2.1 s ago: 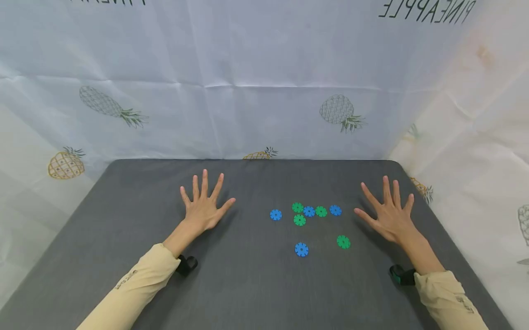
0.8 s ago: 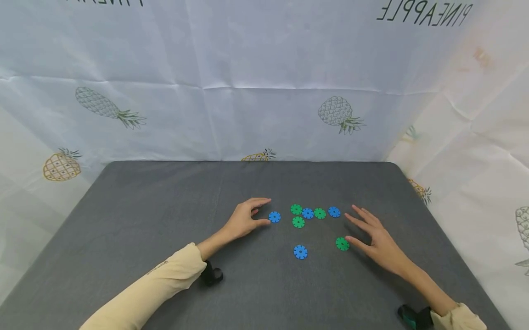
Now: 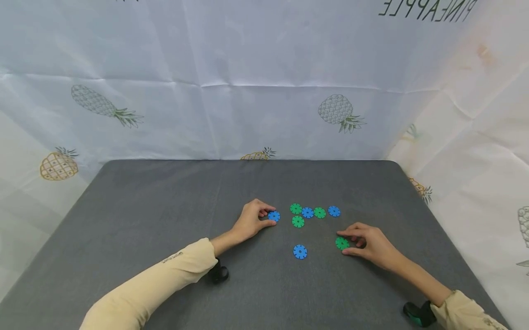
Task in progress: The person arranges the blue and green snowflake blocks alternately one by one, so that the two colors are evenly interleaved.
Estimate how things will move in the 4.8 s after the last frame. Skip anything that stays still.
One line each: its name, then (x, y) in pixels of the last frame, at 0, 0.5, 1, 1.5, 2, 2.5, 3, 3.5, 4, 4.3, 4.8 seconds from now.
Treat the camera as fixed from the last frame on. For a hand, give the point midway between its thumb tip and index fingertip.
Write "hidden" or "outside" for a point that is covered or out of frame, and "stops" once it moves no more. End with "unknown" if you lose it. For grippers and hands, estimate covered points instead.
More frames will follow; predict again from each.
blue snowflake block: (274, 216) (274, 217) (271, 218) (271, 219) (272, 220) (269, 213) (256, 198) (243, 188) (236, 185) stops
left hand: (276, 218) (276, 219) (273, 220) (272, 219) (273, 222) (269, 215) (254, 201) (242, 189) (235, 185) stops

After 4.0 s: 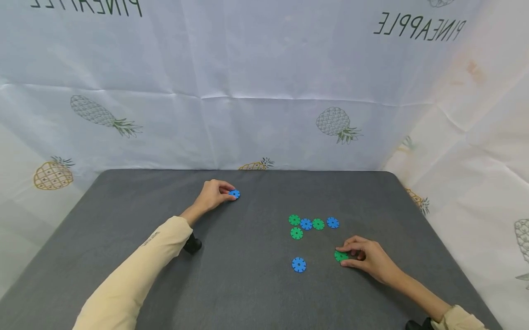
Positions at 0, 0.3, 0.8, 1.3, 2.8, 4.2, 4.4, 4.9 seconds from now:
green snowflake block: (341, 256) (341, 255) (341, 255) (341, 255) (343, 253) (325, 231) (317, 224) (297, 215)
right hand: (342, 261) (342, 261) (341, 261) (341, 260) (345, 258) (326, 236) (318, 229) (298, 218)

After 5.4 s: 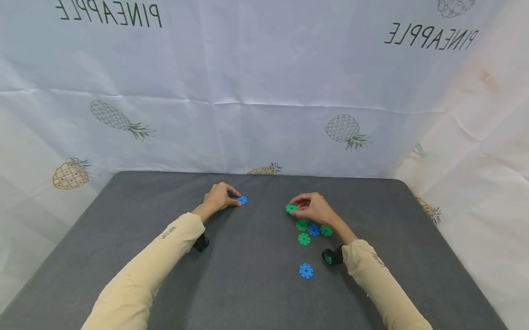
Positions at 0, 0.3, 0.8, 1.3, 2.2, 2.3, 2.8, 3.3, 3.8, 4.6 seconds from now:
green snowflake block: (291, 208) (282, 205) (265, 200) (255, 198) stops
right hand: (291, 212) (281, 208) (265, 204) (254, 200) (253, 200) (252, 200) (250, 200) (251, 200) (251, 200) (276, 195)

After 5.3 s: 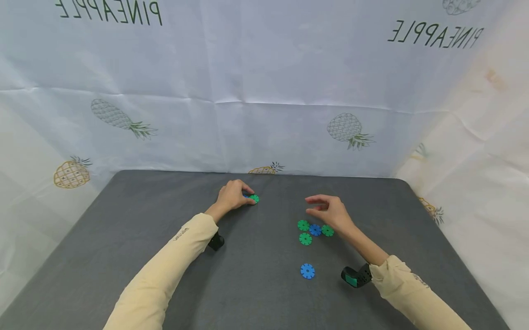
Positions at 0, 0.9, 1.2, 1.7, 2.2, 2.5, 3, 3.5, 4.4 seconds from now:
blue snowflake block: (308, 270) (308, 270) (308, 270) (308, 270) (308, 270) (307, 272) (308, 273) (308, 262) (302, 231)
right hand: (308, 208) (313, 265) (314, 273) (311, 272) (309, 274) (308, 275) (307, 276) (309, 267) (303, 235)

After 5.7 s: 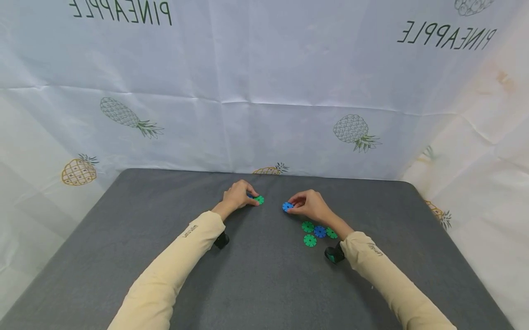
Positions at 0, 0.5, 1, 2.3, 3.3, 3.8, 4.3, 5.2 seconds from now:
blue snowflake block: (288, 206) (277, 201) (269, 200) stops
left hand: (258, 202) (258, 202) (258, 201) (259, 200) (268, 200) stops
right hand: (288, 210) (278, 204) (270, 201) (269, 200) (300, 200) (314, 223) (312, 238) (305, 239)

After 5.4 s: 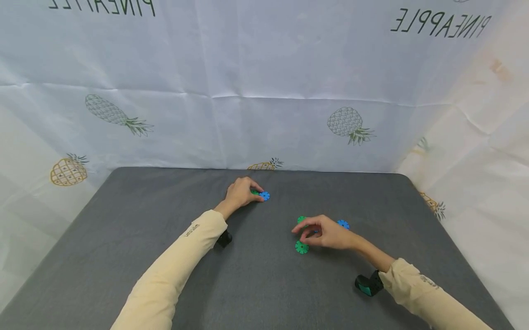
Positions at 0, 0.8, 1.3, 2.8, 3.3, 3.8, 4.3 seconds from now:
green snowflake block: (302, 247) (301, 247) (302, 249) (301, 240) (295, 224) (292, 208) (285, 196)
right hand: (299, 239) (301, 251) (302, 254) (302, 245) (296, 227) (293, 210) (285, 198)

